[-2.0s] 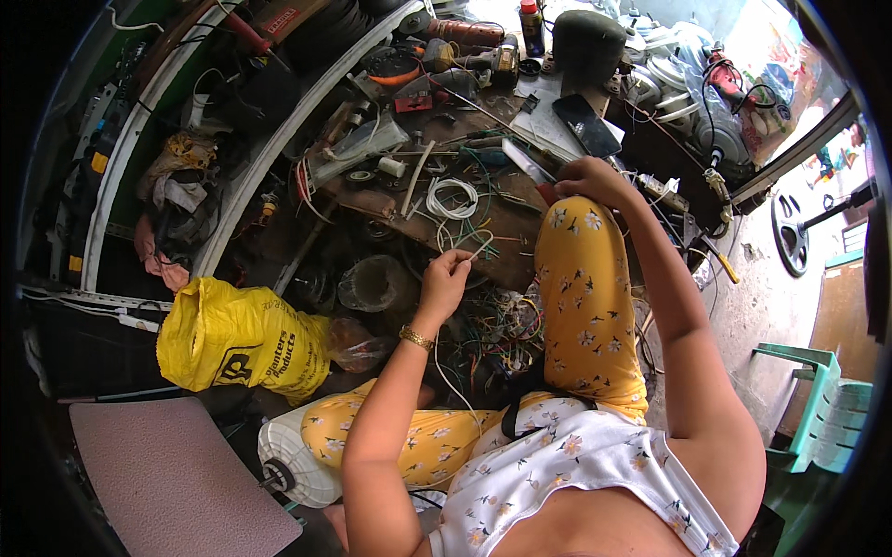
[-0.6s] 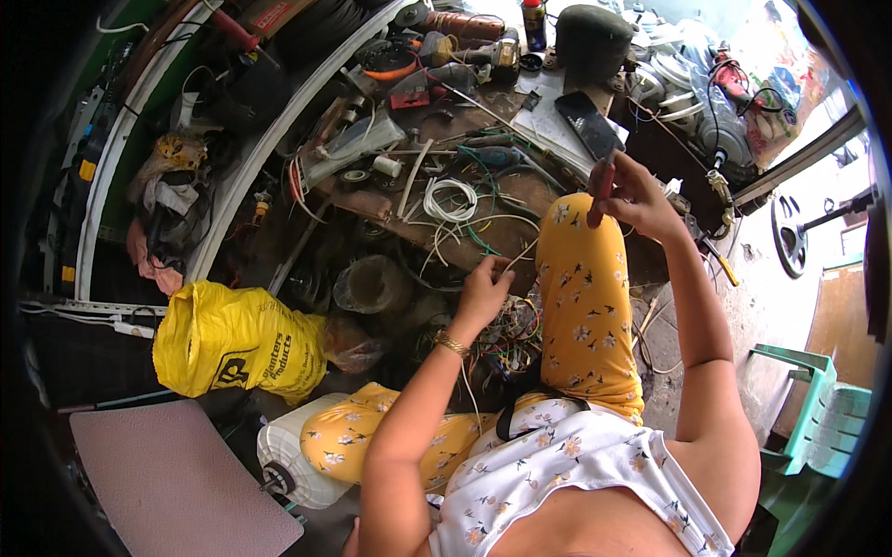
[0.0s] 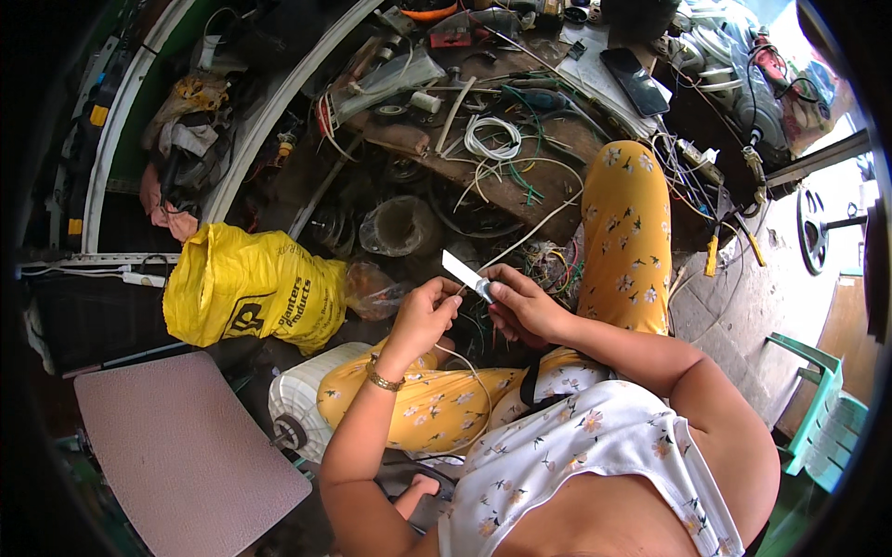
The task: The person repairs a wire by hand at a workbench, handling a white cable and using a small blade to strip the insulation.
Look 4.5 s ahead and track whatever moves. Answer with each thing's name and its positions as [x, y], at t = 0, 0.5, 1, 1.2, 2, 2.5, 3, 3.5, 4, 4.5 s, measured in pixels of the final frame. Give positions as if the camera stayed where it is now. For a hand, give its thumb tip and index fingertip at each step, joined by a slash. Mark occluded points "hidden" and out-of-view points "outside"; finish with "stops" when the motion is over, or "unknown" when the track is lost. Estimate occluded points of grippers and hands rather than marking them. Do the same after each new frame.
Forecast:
red-handled utility knife: [486, 290] [477, 297] [486, 289] [495, 280] [549, 231] [557, 220] [548, 222] [563, 239] [544, 231] [566, 215]
long white cable: [466, 287] [469, 291] [473, 290] [475, 290] [480, 287] [466, 289] [472, 269] [529, 224] [520, 237] [514, 232]
left hand: [458, 299]/[460, 298] [462, 298]/[460, 303] [465, 300]/[462, 304] [467, 300]/[464, 304] [462, 303]/[461, 307] [437, 314]/[438, 317] [446, 301]/[451, 294] [512, 229]/[520, 230] [514, 239]/[520, 236] [498, 244]/[513, 245]
right hand: [493, 290]/[484, 291] [474, 296]/[471, 293] [485, 287]/[481, 285] [495, 277]/[491, 275] [547, 226]/[547, 229] [557, 216]/[556, 218] [542, 222]/[541, 222] [550, 217]/[545, 221] [538, 230]/[536, 232] [562, 208]/[559, 213]

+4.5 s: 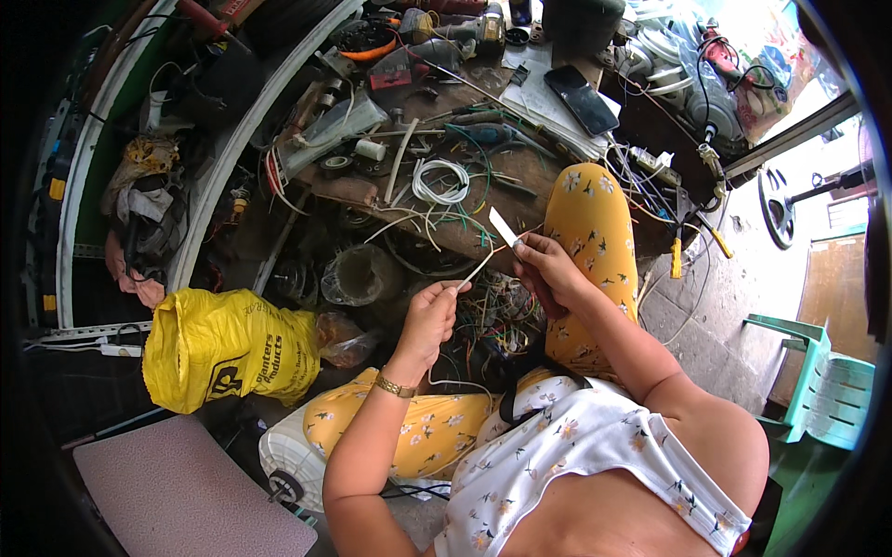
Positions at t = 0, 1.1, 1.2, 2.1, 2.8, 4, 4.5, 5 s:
red-handled utility knife: [521, 253] [498, 279] [498, 278] [500, 133] stops
long white cable: [471, 276] [476, 287] [476, 288] [486, 298] [520, 247] [524, 271] [504, 240] [426, 309]
left hand: [456, 291]/[471, 290] [464, 297]/[479, 294] [465, 298]/[481, 295] [477, 297]/[488, 293] [519, 244]/[532, 244] [522, 285]/[510, 278] [505, 242]/[494, 237] [393, 350]/[405, 349]
right hand: [517, 245]/[515, 249] [492, 276]/[490, 277] [493, 275]/[493, 276] [509, 192]/[513, 155] [542, 277]/[539, 267] [626, 199]/[617, 192] [612, 227]/[608, 223] [613, 129]/[610, 127]

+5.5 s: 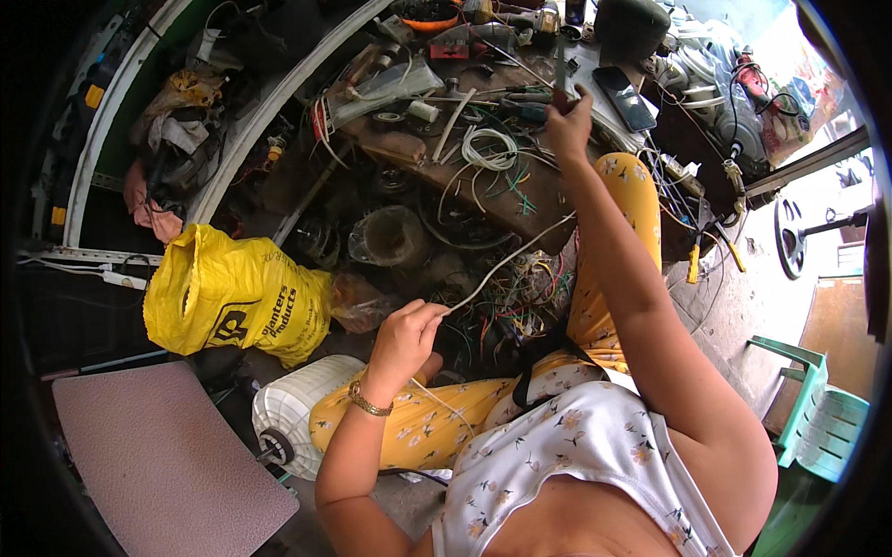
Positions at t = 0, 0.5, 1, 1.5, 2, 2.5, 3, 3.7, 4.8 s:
red-handled utility knife: [560, 86] [466, 309] [461, 305] [458, 316] [468, 294] [513, 249] [455, 296] [473, 277] [464, 289]
long white cable: [466, 299] [442, 303] [440, 309] [444, 309] [445, 307] [433, 295] [438, 296] [443, 304] [432, 308]
left hand: [438, 318]/[444, 309] [431, 313]/[435, 313] [432, 319]/[427, 319] [433, 322]/[428, 323] [433, 321]/[430, 318] [413, 312]/[413, 314] [430, 306]/[432, 300] [430, 318]/[437, 319] [418, 318]/[425, 323]
right hand: [550, 104]/[576, 90] [467, 311]/[459, 301] [459, 307]/[452, 302] [458, 317]/[448, 311] [468, 295]/[462, 290] [515, 251]/[510, 255] [454, 296]/[446, 288] [473, 275]/[471, 277] [462, 288]/[455, 284]

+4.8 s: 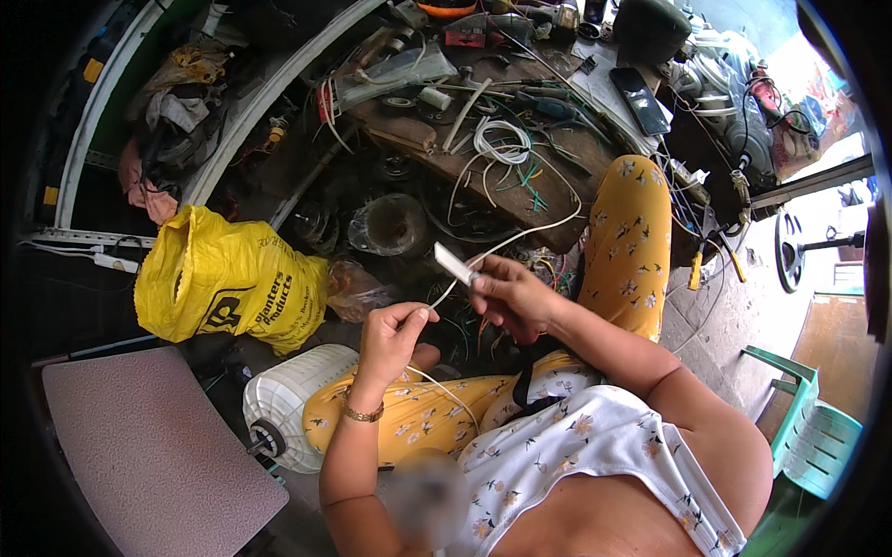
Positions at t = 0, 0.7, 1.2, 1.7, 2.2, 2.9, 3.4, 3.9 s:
red-handled utility knife: [478, 283] [459, 301] [455, 304] [473, 291] [562, 219] [517, 254] [492, 283] [504, 273]
long white cable: [440, 299] [449, 295] [447, 291] [454, 301] [469, 296] [486, 283] [474, 286] [479, 287]
left hand: [425, 310]/[432, 315] [437, 307]/[437, 309] [431, 305]/[438, 308] [442, 311]/[447, 318] [442, 321]/[446, 327] [470, 295]/[475, 303] [464, 292]/[471, 305] [466, 299]/[472, 314]
right hand: [474, 281]/[466, 276] [455, 299]/[453, 297] [448, 301]/[443, 295] [468, 288]/[463, 289] [556, 215]/[553, 219] [511, 249]/[509, 257] [489, 282]/[482, 279] [503, 265]/[501, 270]

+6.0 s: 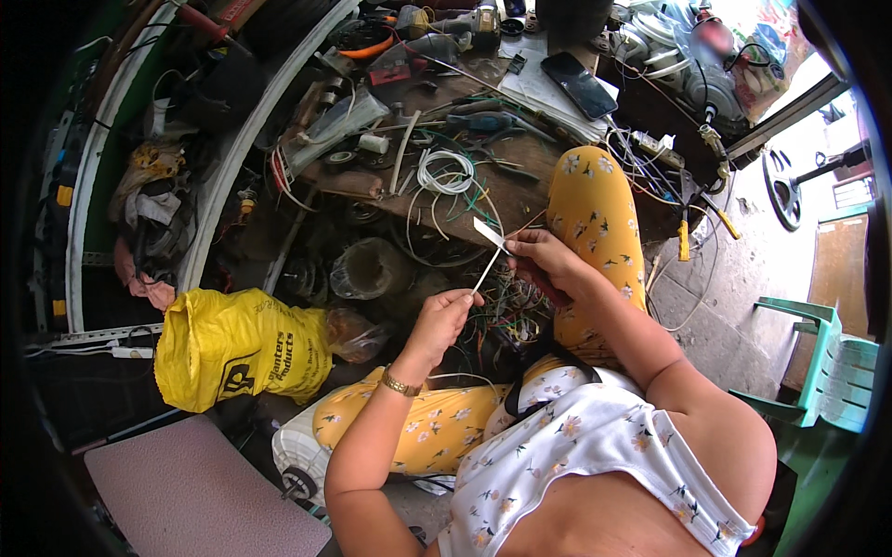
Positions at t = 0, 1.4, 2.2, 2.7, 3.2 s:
red-handled utility knife: [511, 249] [512, 251] [491, 135] [503, 156] [503, 156]
long white cable: [482, 280] [483, 283] [481, 229] [432, 276] [439, 211]
left hand: [471, 296]/[482, 303] [473, 303]/[483, 310] [493, 223]/[501, 227] [362, 225]/[370, 216] [317, 153]/[324, 147]
right hand: [505, 249]/[503, 252] [507, 248]/[502, 253] [502, 187]/[503, 172] [568, 295]/[563, 286] [683, 175]/[669, 172]

